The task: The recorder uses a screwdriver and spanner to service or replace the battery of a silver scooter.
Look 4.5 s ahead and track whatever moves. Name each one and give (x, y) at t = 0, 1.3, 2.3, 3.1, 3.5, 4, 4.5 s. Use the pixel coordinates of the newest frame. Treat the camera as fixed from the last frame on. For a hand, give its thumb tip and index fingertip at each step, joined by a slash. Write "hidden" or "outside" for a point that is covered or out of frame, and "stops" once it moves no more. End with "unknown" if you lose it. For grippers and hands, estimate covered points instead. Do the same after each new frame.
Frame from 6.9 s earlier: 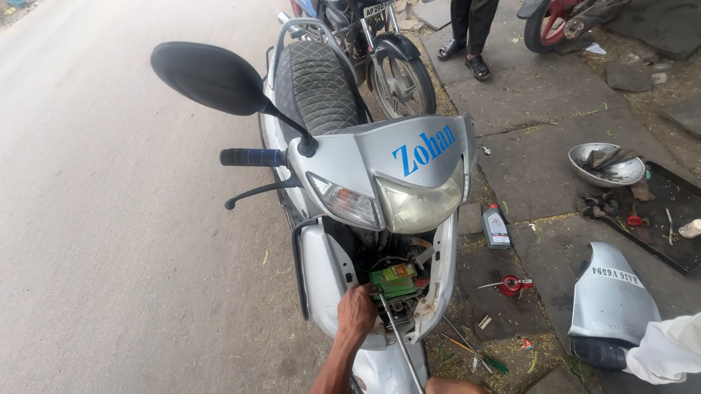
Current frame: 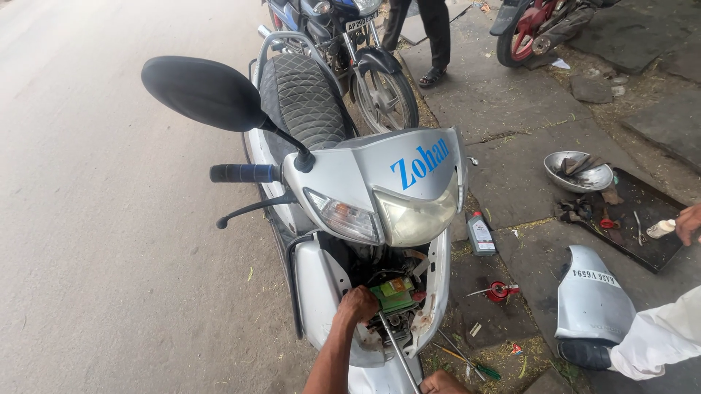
metal T-handle socket spanner: hidden (402, 361) (416, 314) (409, 313) (415, 320) (413, 320) (405, 327)
left hand: (368, 303)/(368, 313) (379, 321)/(376, 306) (383, 307)/(380, 299) (380, 309)/(377, 297) (385, 309)/(376, 297) (385, 306)/(377, 297) (390, 289)/(381, 300)

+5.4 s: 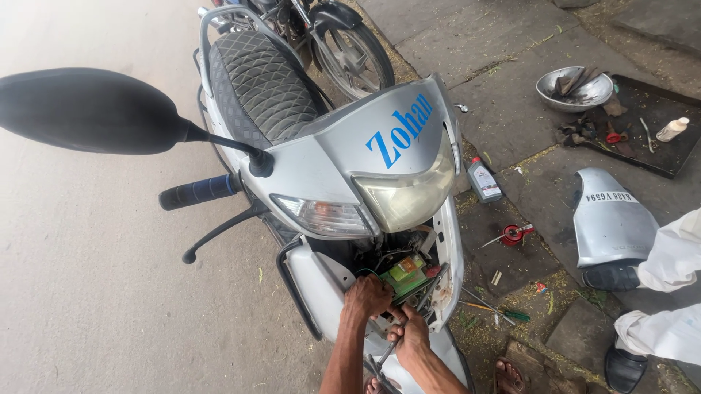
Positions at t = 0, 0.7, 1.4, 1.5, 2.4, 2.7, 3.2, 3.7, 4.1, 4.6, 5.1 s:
left hand: (388, 285)/(382, 303) (387, 292)/(382, 303) (391, 293)/(387, 302) (392, 293)/(387, 303) (393, 296)/(390, 303) (393, 293)/(386, 302) (391, 290)/(384, 304) (393, 301)/(380, 297) (391, 301)/(379, 299) (387, 305)/(383, 300) (389, 307)/(381, 305)
right hand: (406, 307)/(401, 308) (396, 302)/(396, 307) stops

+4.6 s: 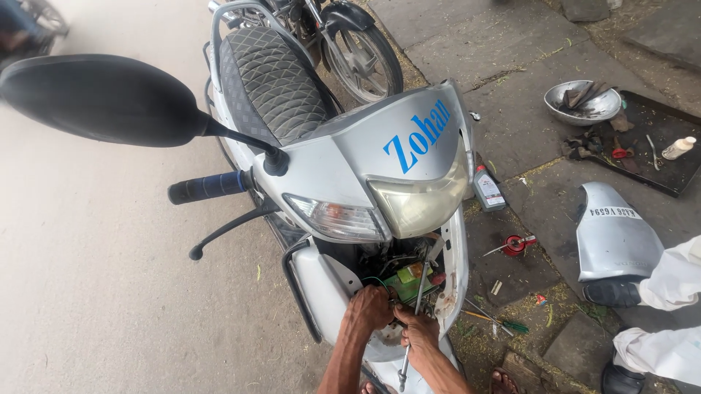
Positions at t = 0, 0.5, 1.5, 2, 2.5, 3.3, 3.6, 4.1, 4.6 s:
metal T-handle socket spanner: (416, 313) (417, 316) (414, 311) (412, 310) (414, 312) (414, 311) (414, 311) (425, 348) (422, 344)
right hand: (396, 307)/(400, 311) (399, 306)/(399, 314) (400, 305)/(399, 311) (399, 304)/(398, 314) (398, 305)/(399, 312) (398, 304)/(398, 312) (399, 303)/(399, 316) (446, 375)/(441, 362) (433, 366)/(432, 362)

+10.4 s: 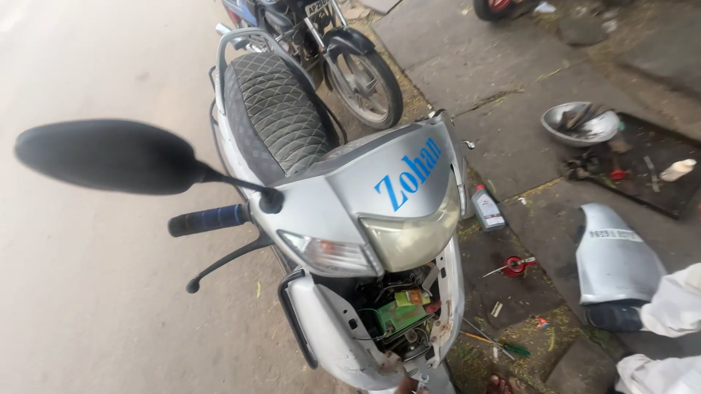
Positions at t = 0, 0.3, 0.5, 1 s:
left hand: (427, 382)/(423, 375) (432, 353)/(411, 327) (421, 345)/(391, 317) (405, 352)/(384, 316)

